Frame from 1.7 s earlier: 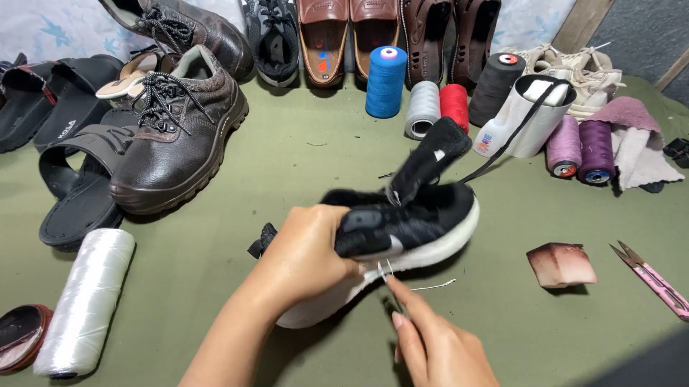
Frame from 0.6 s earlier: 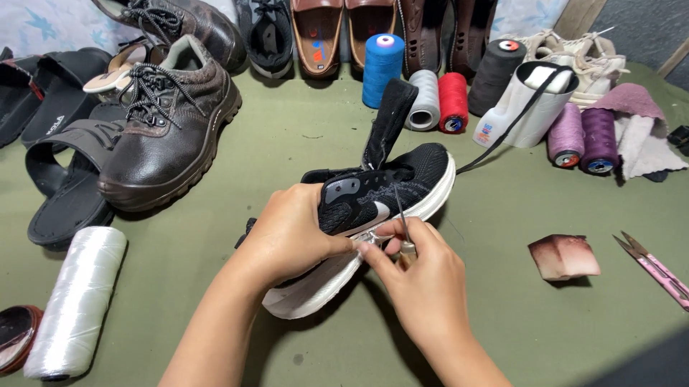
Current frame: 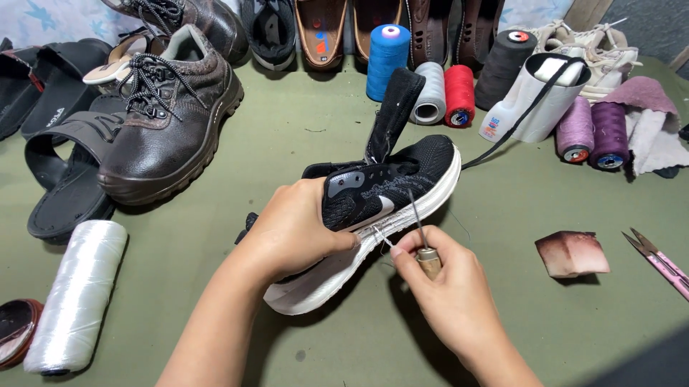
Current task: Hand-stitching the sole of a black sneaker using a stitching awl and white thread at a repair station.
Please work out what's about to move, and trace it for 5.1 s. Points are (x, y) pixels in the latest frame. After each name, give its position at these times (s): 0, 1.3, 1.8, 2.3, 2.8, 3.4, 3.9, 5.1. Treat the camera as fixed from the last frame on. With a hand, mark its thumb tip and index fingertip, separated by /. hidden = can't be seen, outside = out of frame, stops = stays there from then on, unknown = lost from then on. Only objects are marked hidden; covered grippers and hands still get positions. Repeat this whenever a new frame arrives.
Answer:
wooden-handled stitching awl: (426, 252) (421, 281) (422, 277) (429, 274) (419, 275) (420, 277) (434, 277) (422, 274)
right hand: (396, 251)/(400, 261) (404, 273)/(398, 257) (409, 271)/(401, 255) (416, 273)/(408, 256) (406, 273)/(400, 258) (406, 276)/(400, 264) (424, 281)/(420, 273) (414, 275)/(397, 244)

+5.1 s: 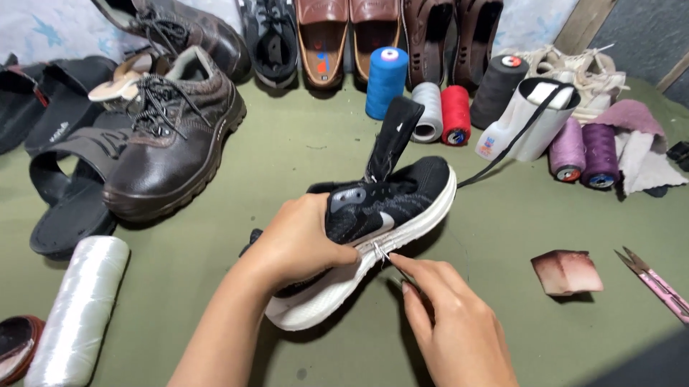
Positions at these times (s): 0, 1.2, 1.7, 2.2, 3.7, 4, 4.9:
wooden-handled stitching awl: (418, 291) (429, 289) (417, 291) (411, 291) (409, 293) (403, 281) (420, 294)
strand of white thread: (381, 254) (380, 269) (380, 260) (375, 262) (373, 261) (378, 257) (385, 261)
left hand: (346, 255)/(358, 228) (347, 261)/(346, 238) stops
right hand: (410, 292)/(393, 261) (421, 291)/(403, 257) (405, 292)/(392, 260) (400, 294)/(382, 266) (394, 290)/(375, 266) (396, 277)/(392, 245) (409, 295)/(406, 265)

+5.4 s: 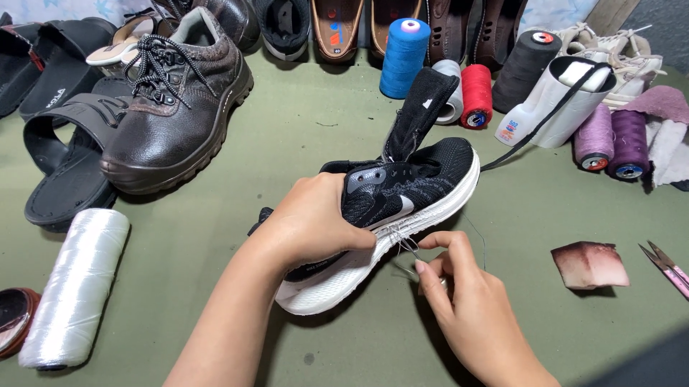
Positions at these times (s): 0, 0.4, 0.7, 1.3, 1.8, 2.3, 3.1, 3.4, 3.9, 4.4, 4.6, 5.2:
black sneaker with white sole: (378, 213) (379, 213) (378, 212) (368, 205) (366, 202) (358, 195) (377, 236) (378, 239) (380, 239) (376, 238) (377, 235) (385, 203)
wooden-handled stitching awl: (439, 279) (442, 282) (464, 278) (469, 267) (488, 328) stops
strand of white thread: (405, 244) (404, 244) (423, 247) (408, 228) (400, 236) (389, 226) (400, 255) (417, 264) (343, 277) hidden hidden hidden
left hand: (365, 242)/(356, 220) (366, 241)/(358, 220) (363, 241)/(358, 219) (355, 232)/(353, 209) (356, 227)/(354, 206) (352, 219)/(337, 202) (394, 247)/(393, 231) (346, 238)/(367, 234) (332, 248)/(343, 276) (368, 275)/(379, 265) (379, 272)/(392, 261) (368, 238)/(385, 223)
right hand: (421, 269)/(424, 251) (422, 273)/(427, 248) (457, 271)/(459, 240) (454, 256)/(452, 222) (394, 251)/(398, 230) (402, 247)/(390, 244) (410, 257)/(405, 263) (410, 259)/(406, 270) (412, 261)/(410, 268) (402, 273)/(408, 292) (401, 275)/(406, 295) (407, 245)/(412, 263)

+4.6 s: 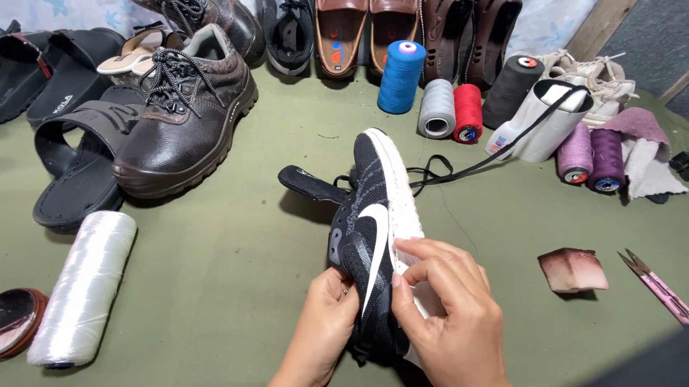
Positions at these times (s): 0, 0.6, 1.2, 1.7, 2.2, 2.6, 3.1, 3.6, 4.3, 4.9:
black sneaker with white sole: (377, 239) (385, 209) (376, 204) (377, 212) (376, 210) (374, 210) (374, 210) (371, 210) (372, 210) (378, 213)
left hand: (378, 274)/(390, 265) (367, 243)/(383, 229) (357, 231)/(366, 221) (348, 218)/(353, 200) (348, 217)/(351, 194) (356, 215)/(358, 194) (356, 219)/(360, 199) (356, 224)/(362, 205) (355, 221)/(360, 206) (301, 260)/(300, 276)
right hand: (400, 275)/(406, 294) (406, 247)/(410, 264) (395, 241)/(400, 255) (399, 238)/(399, 254) (402, 238)/(401, 251) (401, 236)/(399, 248) (406, 236)/(401, 248) (401, 236)/(396, 247) stops

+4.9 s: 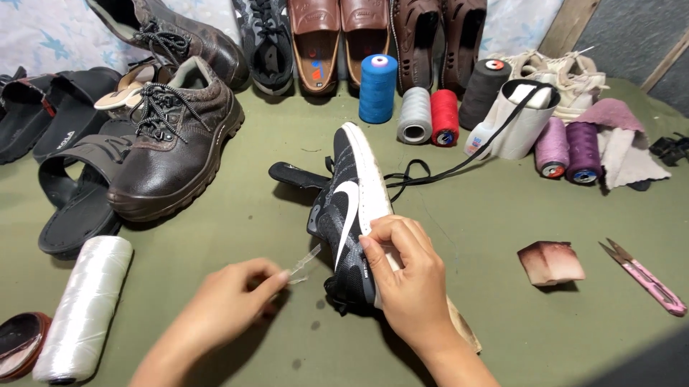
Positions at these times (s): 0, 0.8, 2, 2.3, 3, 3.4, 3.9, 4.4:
black sneaker with white sole: (350, 217) (370, 206) (361, 234) (362, 234) (362, 235) (361, 234) (366, 223) (349, 216)
wooden-handled stitching awl: (462, 327) (462, 327) (435, 292) (431, 286) (436, 293) (433, 285) (435, 295) (468, 277)
strand of white thread: (303, 263) (287, 222) (394, 254) (401, 250) (390, 253) (402, 257) (397, 268) (402, 294)
left hand: (285, 268)/(286, 284) (376, 206)/(376, 198) (349, 233)/(340, 242) (351, 235)/(333, 245) (356, 233)/(335, 248) (356, 233)/(329, 246) (358, 223)/(339, 228) (339, 219)/(325, 207)
right hand: (368, 239)/(371, 252) (392, 231)/(389, 242) (424, 285)/(407, 289) (446, 277)/(433, 285) (424, 287)/(409, 298) (440, 280)/(430, 291) (420, 306)/(421, 318) (465, 282)/(466, 271)

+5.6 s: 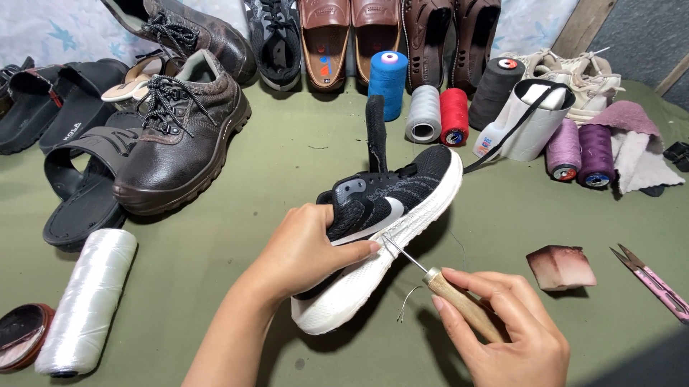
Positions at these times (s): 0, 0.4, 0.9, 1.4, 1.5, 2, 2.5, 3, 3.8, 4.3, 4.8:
black sneaker with white sole: (374, 228) (374, 229) (373, 229) (374, 229) (374, 229) (377, 231) (379, 229) (389, 234) (399, 273) (396, 270) (393, 269)
wooden-handled stitching awl: (446, 288) (444, 289) (443, 288) (441, 288) (440, 287) (443, 292) (436, 293) (442, 301) (475, 354) hidden hidden
left hand: (374, 250)/(360, 242) (371, 249)/(360, 242) (372, 250)/(361, 245) (372, 249)/(362, 242) (373, 250)/(361, 242) (375, 251)/(362, 243) (372, 254)/(362, 245) (381, 263)/(361, 252) (433, 311)/(428, 299) (405, 306)/(426, 327) (413, 287)/(426, 311)
right hand: (439, 290)/(445, 272) (440, 290)/(445, 274) (442, 291)/(444, 276) (440, 291)/(440, 276) (440, 291)/(442, 275) (436, 295)/(442, 277) (428, 293)/(432, 281) (432, 304)/(438, 293) (448, 334)/(437, 302) (444, 323)/(424, 317) (442, 324)/(427, 294)

